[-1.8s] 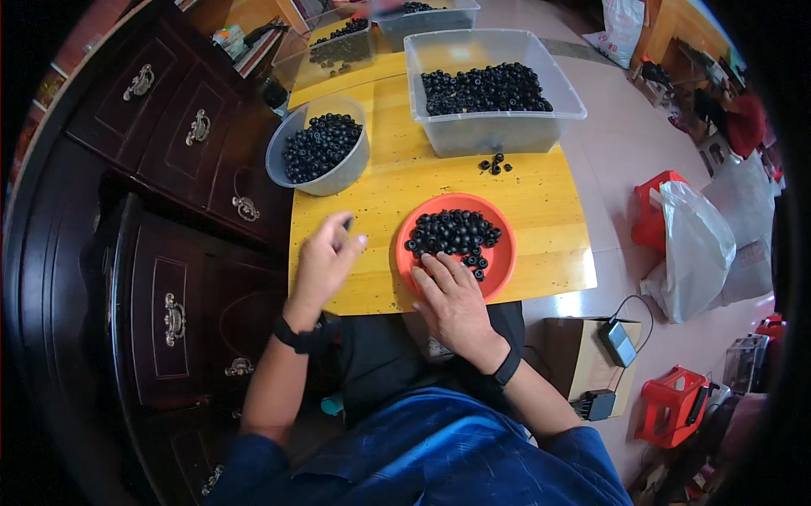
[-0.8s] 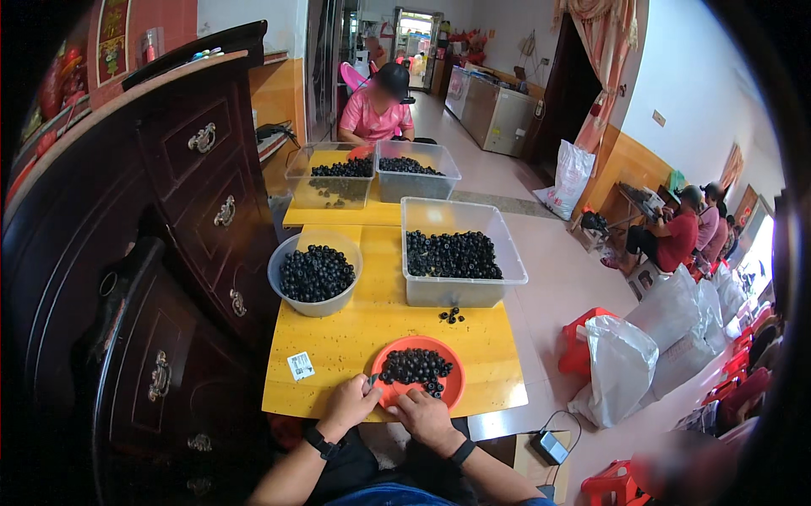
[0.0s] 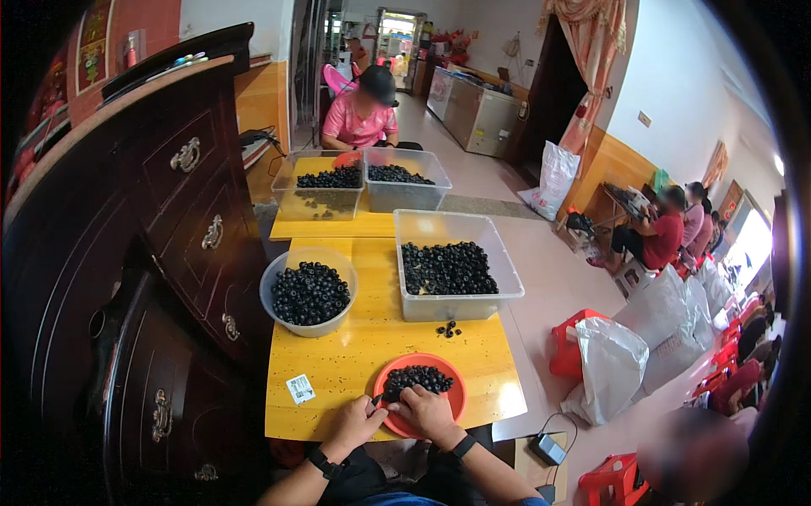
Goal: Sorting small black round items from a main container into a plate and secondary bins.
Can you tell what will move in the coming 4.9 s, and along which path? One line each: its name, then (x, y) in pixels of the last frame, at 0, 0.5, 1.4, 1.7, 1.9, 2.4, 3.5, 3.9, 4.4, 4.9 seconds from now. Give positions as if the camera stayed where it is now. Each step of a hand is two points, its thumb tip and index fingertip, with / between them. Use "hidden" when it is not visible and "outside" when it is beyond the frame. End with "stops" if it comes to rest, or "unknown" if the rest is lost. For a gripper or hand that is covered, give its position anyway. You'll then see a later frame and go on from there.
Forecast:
small metal trimming blade: (375, 402) (371, 400) (360, 401) (372, 407) (380, 411) (404, 423) (414, 419) (405, 425) (417, 425) (417, 428)
handful of black round caps: hidden hidden (441, 404) (423, 427) (418, 425) hidden hidden hidden hidden hidden
left hand: (387, 411)/(369, 416) (382, 410)/(367, 414) (373, 409)/(362, 408) (415, 440)/(408, 429) (424, 440)/(416, 427) (414, 432)/(402, 424) (412, 427)/(412, 420) (413, 431)/(404, 424) (435, 440)/(407, 435) (428, 435)/(413, 431)
right hand: (392, 406)/(406, 402) (391, 410)/(403, 402) (444, 379)/(434, 390) (427, 399)/(419, 405) (423, 400)/(417, 406) (414, 414)/(402, 420) (424, 416)/(417, 420) (433, 418)/(423, 419) stops

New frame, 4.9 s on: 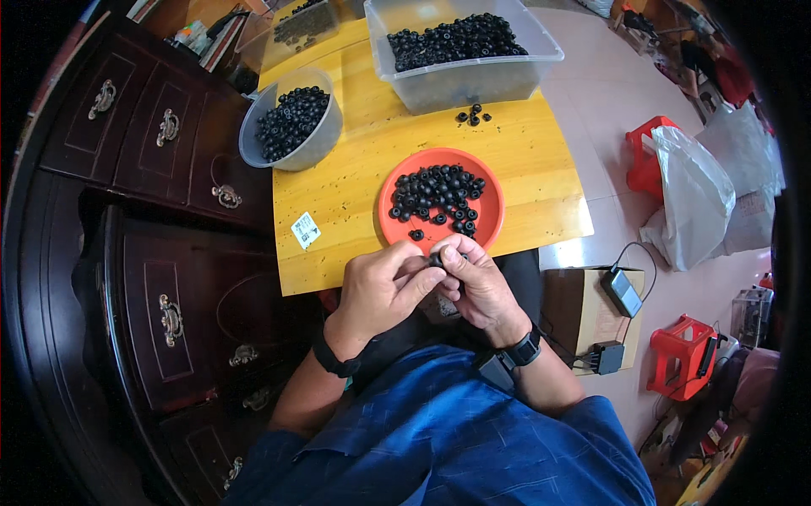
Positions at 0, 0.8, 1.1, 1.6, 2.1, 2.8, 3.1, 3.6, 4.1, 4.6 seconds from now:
small metal trimming blade: (427, 259) (421, 255) (407, 243) (413, 230) (434, 257) hidden hidden hidden hidden (401, 244)
handful of black round caps: hidden hidden hidden (445, 248) (441, 265) hidden hidden hidden hidden hidden
black round cap: (436, 259) (428, 257) (420, 245) hidden hidden hidden hidden hidden hidden hidden
black round cap: hidden hidden hidden hidden hidden hidden hidden hidden (426, 255) (438, 243)
left hand: (441, 270)/(422, 265) (429, 265)/(418, 258) (410, 245)/(403, 237) (418, 236)/(408, 211) (428, 259)/(426, 242) (425, 259)/(421, 251) (426, 261)/(426, 255) (423, 262)/(417, 257) (426, 266)/(414, 262) (406, 257)/(402, 252)
right hand: (448, 247)/(438, 252) (439, 249)/(433, 255) (435, 239)/(429, 246) (456, 213)/(432, 213) (439, 227)/(420, 228) (431, 243)/(412, 244) (439, 242)/(417, 253) (432, 248)/(427, 256) (438, 245)/(427, 252) (454, 233)/(443, 243)

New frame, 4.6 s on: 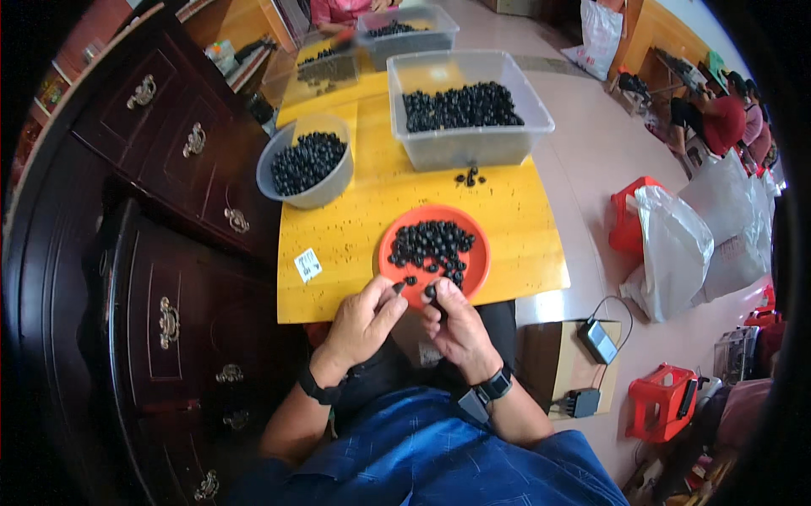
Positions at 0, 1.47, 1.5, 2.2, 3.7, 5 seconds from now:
small metal trimming blade: (398, 288) (402, 293) (403, 293) (377, 259) (393, 338) (396, 333)
handful of black round caps: hidden hidden hidden (422, 308) (416, 358) (420, 352)
left hand: (402, 300)/(397, 296) (416, 302)/(411, 294) (417, 303)/(413, 293) (377, 262)/(379, 259) (404, 345)/(398, 333) (412, 347)/(386, 338)
right hand: (444, 283)/(434, 292) (434, 286)/(426, 292) (434, 286)/(425, 292) (428, 282)/(418, 288) (408, 330)/(395, 331) (414, 324)/(406, 326)

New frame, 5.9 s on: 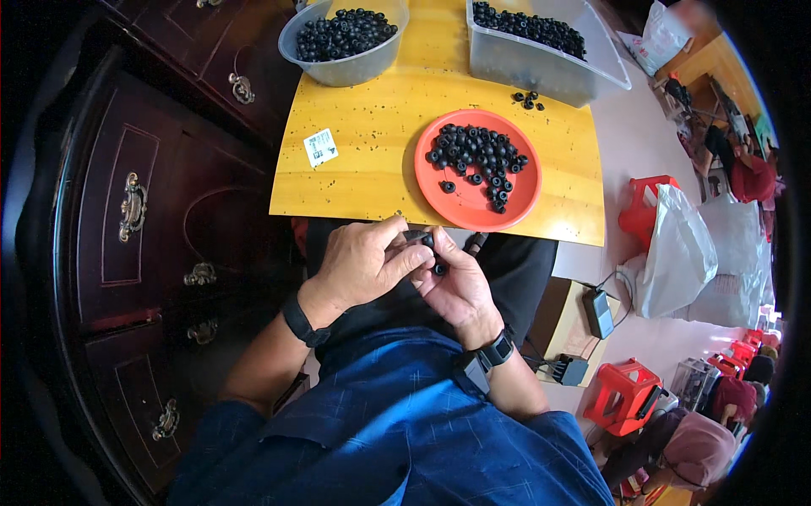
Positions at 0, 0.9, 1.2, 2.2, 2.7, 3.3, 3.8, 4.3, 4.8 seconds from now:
small metal trimming blade: (414, 235) (420, 233) (421, 234) (333, 27) (423, 241) (410, 240) (400, 228) (389, 216) (418, 230)
left hand: (430, 249)/(405, 245) (438, 243)/(409, 240) (433, 242)/(404, 248) (362, 55)/(345, 26) (421, 242)/(424, 223) (414, 249)/(418, 229) (401, 224)/(406, 223) (420, 233)/(410, 242) (439, 250)/(412, 231)
right hand: (440, 230)/(430, 232) (440, 228)/(435, 229) (440, 222)/(435, 223) (446, 210)/(410, 208) (445, 218)/(411, 211) (428, 229)/(416, 229) (434, 230)/(423, 226) (440, 232)/(428, 229) (445, 227)/(436, 228)

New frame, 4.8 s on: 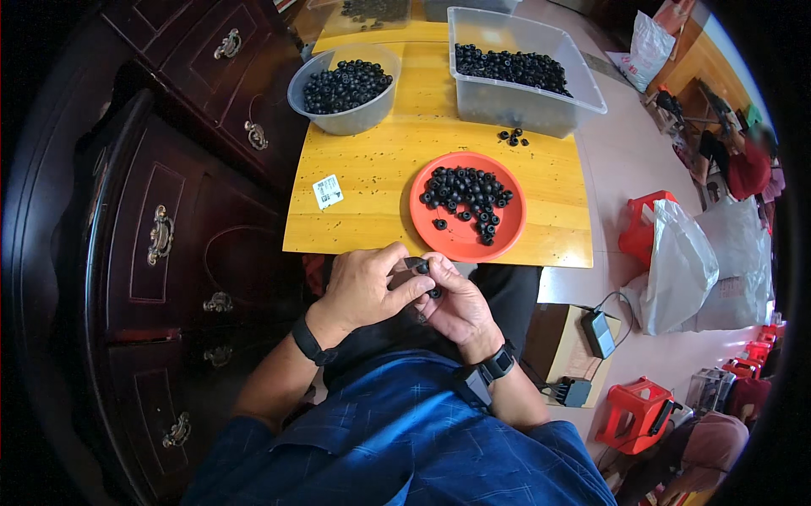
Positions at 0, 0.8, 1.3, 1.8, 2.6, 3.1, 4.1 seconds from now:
small metal trimming blade: (412, 263) (419, 261) (423, 265) (424, 259) (428, 258) (371, 126) (428, 271)
left hand: (431, 281)/(407, 265) (440, 278)/(409, 269) (440, 278)/(410, 272) (444, 275)/(416, 261) (441, 271)/(414, 265) (381, 147)/(368, 121) (426, 277)/(425, 264)
right hand: (436, 261)/(429, 261) (440, 264)/(435, 267) (440, 263)/(435, 266) (441, 261)/(437, 264) (444, 255)/(439, 259) (457, 249)/(433, 246) (441, 264)/(434, 262)

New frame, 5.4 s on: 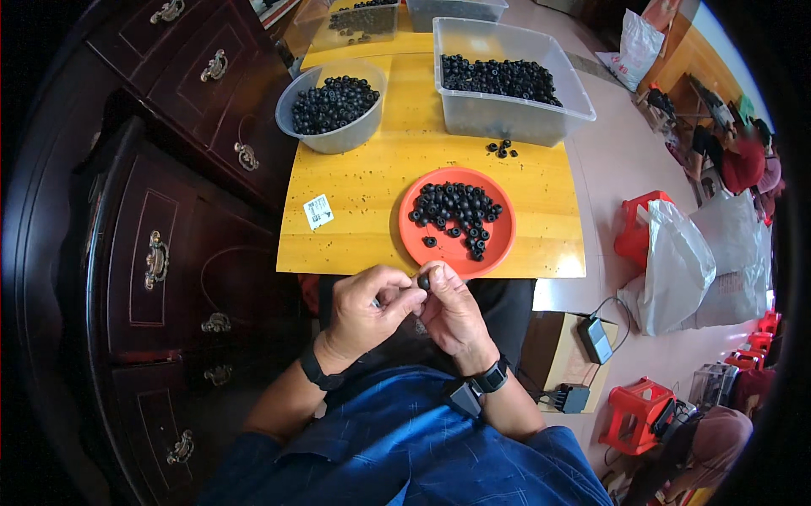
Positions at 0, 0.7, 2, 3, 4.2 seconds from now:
small metal trimming blade: hidden (423, 281) (419, 280) (400, 213) (400, 225)
left hand: (422, 294)/(407, 287) (442, 300)/(412, 285) (425, 289)/(418, 277) (407, 221)/(396, 217) (407, 237)/(391, 241)
right hand: (440, 269)/(426, 275) (447, 268)/(434, 276) (437, 267)/(427, 273) (408, 250)/(417, 216) (422, 266)/(436, 259)

